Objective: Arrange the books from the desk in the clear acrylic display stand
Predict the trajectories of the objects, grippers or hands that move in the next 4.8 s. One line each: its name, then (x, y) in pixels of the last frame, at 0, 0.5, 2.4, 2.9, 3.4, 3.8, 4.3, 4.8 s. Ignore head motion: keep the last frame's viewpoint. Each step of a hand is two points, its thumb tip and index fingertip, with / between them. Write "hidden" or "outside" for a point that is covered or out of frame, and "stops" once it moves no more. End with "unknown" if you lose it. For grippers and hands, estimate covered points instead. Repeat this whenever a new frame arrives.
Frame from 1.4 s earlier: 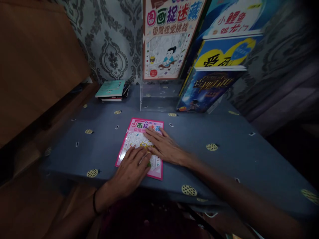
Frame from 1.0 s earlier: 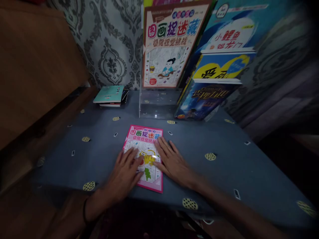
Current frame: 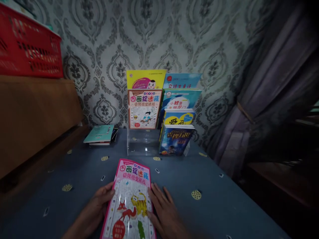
pink picture book with tiger and fox: (131, 199) (137, 191) hidden (153, 184) (144, 174) (142, 162) (155, 149) (159, 150)
left hand: (121, 190)/(125, 183) (122, 183)/(126, 171) unknown
right hand: (149, 212)/(144, 190) (154, 191)/(146, 183) unknown

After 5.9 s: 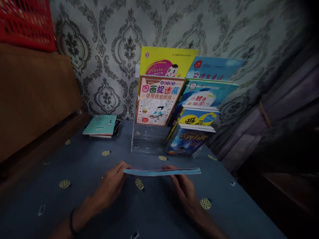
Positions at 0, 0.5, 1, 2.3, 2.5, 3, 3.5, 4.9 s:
pink picture book with tiger and fox: (160, 171) (163, 177) (159, 177) (169, 99) (171, 80) (163, 93) (160, 99) (158, 104)
left hand: (126, 172)/(133, 170) (128, 174)/(134, 173) (107, 134)/(108, 128) (139, 105)/(130, 111) (142, 88)/(139, 92) (141, 96)/(140, 99) (142, 100)/(140, 103) (139, 103)/(136, 103)
right hand: (170, 175)/(164, 170) (171, 178)/(165, 171) (171, 179)/(165, 171) (188, 113)/(182, 118) (191, 92)/(183, 95) (180, 102)/(176, 106) (178, 101)/(178, 97) (177, 100)/(177, 101)

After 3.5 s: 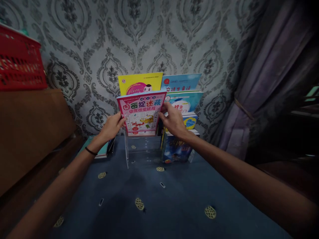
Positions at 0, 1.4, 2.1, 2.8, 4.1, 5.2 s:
left hand: (126, 118)/(126, 120) (126, 120)/(123, 120) (126, 116)/(124, 118) (126, 114)/(123, 116) (126, 120)/(124, 121) (93, 156)/(97, 153)
right hand: (158, 114)/(157, 110) (157, 113)/(158, 113) (154, 112)/(157, 100) (151, 119)/(146, 113) (149, 123)/(143, 117) (136, 170)/(129, 168)

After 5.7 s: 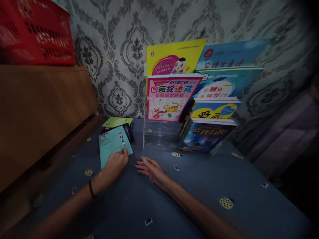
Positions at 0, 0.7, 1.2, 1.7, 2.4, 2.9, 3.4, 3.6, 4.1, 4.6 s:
teal Journey to the West book: (115, 146) (125, 179) (126, 180) (125, 177) (127, 181) (137, 176) (153, 176) (158, 176) (161, 179) (158, 183)
black glossy book: (126, 133) (126, 148) (124, 146) (119, 125) stops
left hand: (120, 157)/(124, 151) (120, 146)/(116, 142) (117, 145)/(114, 145) (119, 119)/(118, 116) (123, 131)/(125, 128) (124, 153)/(128, 150) (129, 161)/(133, 161) (132, 164)/(135, 165) (138, 164)/(140, 155) (134, 162)/(139, 157)
right hand: (142, 158)/(140, 157) (141, 177)/(137, 163) (140, 177)/(136, 164) (139, 180)/(134, 164) (141, 177)/(135, 163) (152, 164)/(150, 160) (164, 157)/(164, 153) (167, 156)/(167, 153) (166, 159)/(165, 156) (167, 163)/(164, 161)

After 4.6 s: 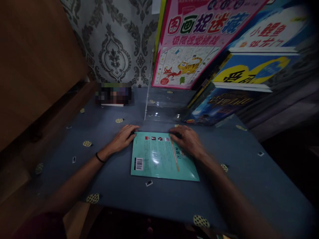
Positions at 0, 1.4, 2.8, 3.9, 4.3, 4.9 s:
left hand: (135, 134)/(140, 129) (135, 134)/(140, 132) (137, 134)/(140, 133) (193, 181)/(201, 170) (192, 187)/(203, 181) (182, 181)/(201, 183)
right hand: (170, 134)/(167, 133) (134, 153)/(136, 137) (178, 145)/(172, 135) (196, 137)/(179, 131) (191, 138)/(178, 132) (187, 141)/(176, 134)

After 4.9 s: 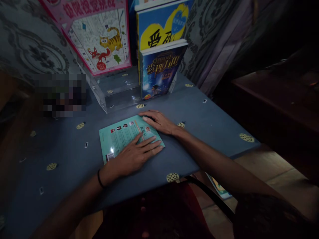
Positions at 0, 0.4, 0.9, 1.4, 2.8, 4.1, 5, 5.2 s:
teal Journey to the West book: (130, 139) (130, 140) (129, 139) (130, 139) (130, 139) (122, 133) (132, 138) (133, 138)
left hand: (149, 155)/(164, 148) (141, 161)/(156, 151) (133, 168)/(141, 155) (121, 156)/(126, 137) (124, 170)/(124, 151) (93, 141)/(100, 141) (103, 130)/(106, 125) (105, 126)/(106, 121)
right hand: (142, 118)/(135, 115) (141, 119)/(135, 116) (141, 120)/(135, 117) (142, 120)/(135, 117) (141, 122)/(136, 117) (155, 103)/(132, 110) (138, 125)/(137, 111) (140, 122)/(139, 111)

